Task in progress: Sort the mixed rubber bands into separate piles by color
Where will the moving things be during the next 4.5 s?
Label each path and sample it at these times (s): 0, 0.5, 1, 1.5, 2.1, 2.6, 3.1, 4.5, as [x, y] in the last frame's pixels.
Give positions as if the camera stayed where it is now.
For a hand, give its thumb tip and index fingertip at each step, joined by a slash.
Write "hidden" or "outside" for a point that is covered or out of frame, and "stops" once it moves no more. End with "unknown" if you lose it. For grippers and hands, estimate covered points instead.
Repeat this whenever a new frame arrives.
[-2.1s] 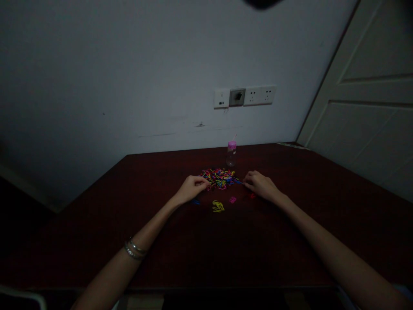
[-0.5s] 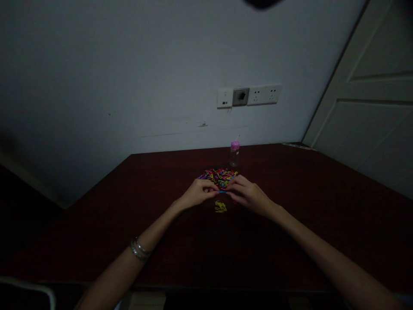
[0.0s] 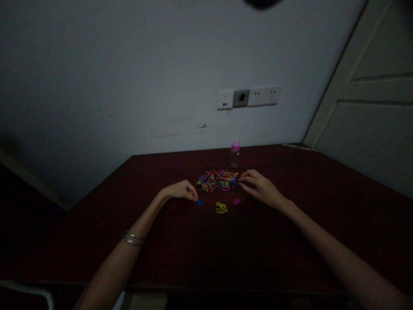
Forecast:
pink rubber band: hidden hidden hidden hidden [231, 183] [236, 195] [237, 200] hidden
left hand: [196, 201]/[197, 201] [197, 199]/[197, 200] [199, 183]/[197, 191] [203, 184]/[200, 192] [203, 184]/[201, 192] [203, 183]/[201, 191] [202, 184]/[201, 191] [207, 183]/[207, 183]
right hand: [242, 185]/[237, 183] [244, 185]/[240, 183] [231, 190]/[228, 189] [230, 190]/[228, 190] [236, 186]/[233, 185] [243, 198]/[241, 198] [242, 202]/[238, 201] [247, 185]/[244, 187]

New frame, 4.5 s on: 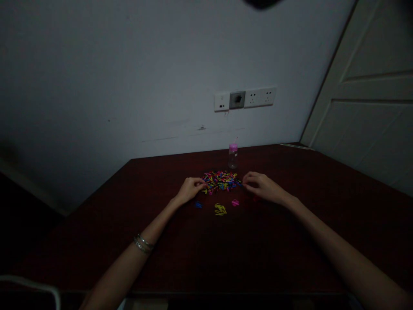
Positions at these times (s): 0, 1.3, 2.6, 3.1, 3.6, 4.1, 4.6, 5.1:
black rubber band: hidden hidden hidden hidden hidden [203, 183] [219, 189] [230, 189]
left hand: [206, 185]/[206, 185] [217, 187]/[218, 182] [202, 188]/[202, 189] [201, 193]/[203, 194] [202, 193]/[203, 195] [202, 184]/[203, 185] [214, 189]/[216, 192] [216, 189]/[216, 188]
right hand: [246, 186]/[243, 188] [243, 179]/[239, 180] [257, 186]/[255, 186] [254, 189]/[253, 190] [254, 189]/[253, 191] [252, 187]/[250, 188] [226, 191]/[224, 189] [236, 191]/[233, 193]

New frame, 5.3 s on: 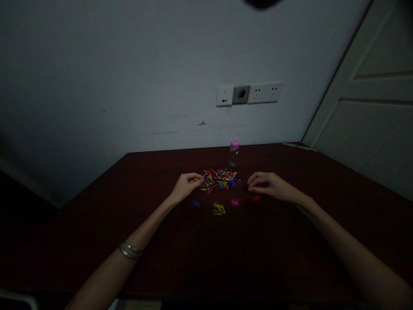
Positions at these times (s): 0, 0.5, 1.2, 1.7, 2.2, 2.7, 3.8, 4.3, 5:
black rubber band: [245, 189] [245, 198] hidden hidden hidden hidden hidden hidden hidden
yellow rubber band: hidden hidden hidden hidden hidden [198, 185] [217, 204] hidden hidden
left hand: [204, 181]/[204, 181] [202, 187]/[202, 188] [197, 189]/[199, 188] [197, 188]/[199, 190] [198, 185]/[200, 186] [197, 183]/[198, 186] [215, 202]/[218, 203] [191, 173]/[193, 176] [189, 174]/[192, 177]
right hand: [250, 191]/[248, 192] [250, 200]/[248, 199] [251, 187]/[248, 188] [249, 188]/[247, 190] [239, 187]/[235, 189] [231, 187]/[227, 189] [232, 188]/[225, 186] [220, 193]/[216, 193] [207, 194]/[209, 194]

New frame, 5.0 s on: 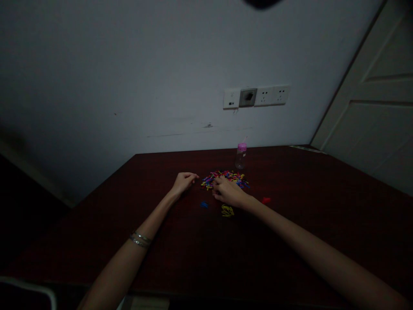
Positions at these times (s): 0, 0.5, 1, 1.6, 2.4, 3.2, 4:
yellow rubber band: [213, 193] [225, 198] [230, 207] hidden hidden hidden hidden
yellow rubber band: hidden hidden hidden [209, 189] [208, 189] [227, 208] hidden
left hand: [196, 175]/[199, 178] [198, 178]/[202, 180] [203, 180]/[204, 182] [207, 190]/[207, 190] [205, 191]/[207, 191] [226, 208]/[227, 210] [219, 187]/[220, 190]
right hand: [215, 195]/[216, 195] [229, 201]/[229, 202] [234, 206]/[233, 205] [247, 186]/[246, 188] [247, 187]/[245, 190] [248, 187]/[246, 189] [238, 192]/[237, 191]

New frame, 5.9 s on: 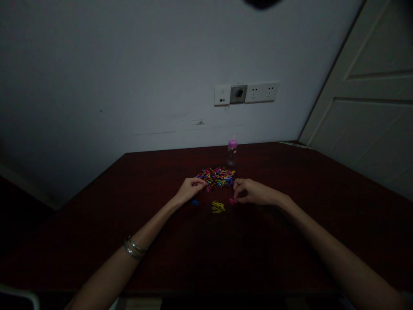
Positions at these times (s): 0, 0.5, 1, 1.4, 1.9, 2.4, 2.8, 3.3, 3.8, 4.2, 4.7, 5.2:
red rubber band: hidden hidden hidden [222, 187] [221, 185] [224, 183] [226, 183] [245, 170] [255, 189] [255, 194] [255, 193] hidden
left hand: [207, 184]/[208, 186] [207, 187]/[208, 187] [220, 188]/[223, 188] [220, 187]/[221, 189] [219, 186]/[221, 189] [221, 184]/[223, 186] [222, 186]/[224, 187] [218, 185]/[220, 185] [217, 182]/[218, 183] [216, 182]/[217, 183] [216, 183]/[217, 183] [229, 186]/[229, 187]
right hand: [237, 201]/[235, 204] [245, 182]/[242, 183] [247, 179]/[245, 181] [247, 181]/[244, 182] [242, 183]/[239, 183] [229, 187]/[226, 184] [230, 185]/[228, 186] [250, 171]/[248, 171] [260, 190]/[254, 190] [258, 194]/[254, 194] [260, 192]/[256, 192] [262, 187]/[258, 189]

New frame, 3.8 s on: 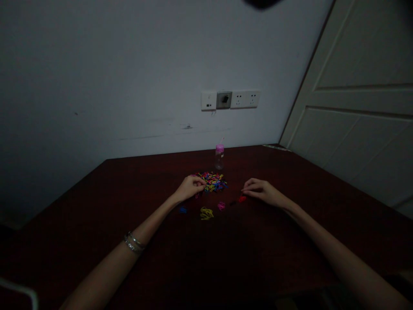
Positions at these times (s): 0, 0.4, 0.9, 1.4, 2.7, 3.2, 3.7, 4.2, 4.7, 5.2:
black rubber band: hidden hidden hidden [217, 190] [228, 191] [231, 195] [232, 203] [232, 203] hidden hidden
left hand: [205, 187]/[206, 188] [205, 188]/[206, 188] [204, 188]/[205, 189] [217, 191]/[217, 191] [224, 193]/[226, 194] [222, 193]/[224, 193] [202, 179]/[203, 180] [198, 185]/[200, 186] [197, 196]/[199, 196] [199, 197]/[201, 197]
right hand: [246, 194]/[241, 194] [245, 197]/[241, 198] [246, 195]/[243, 195] [248, 190]/[245, 192] [234, 195]/[230, 192] [236, 197]/[233, 197] [238, 207]/[236, 206] [239, 203]/[236, 203] stops

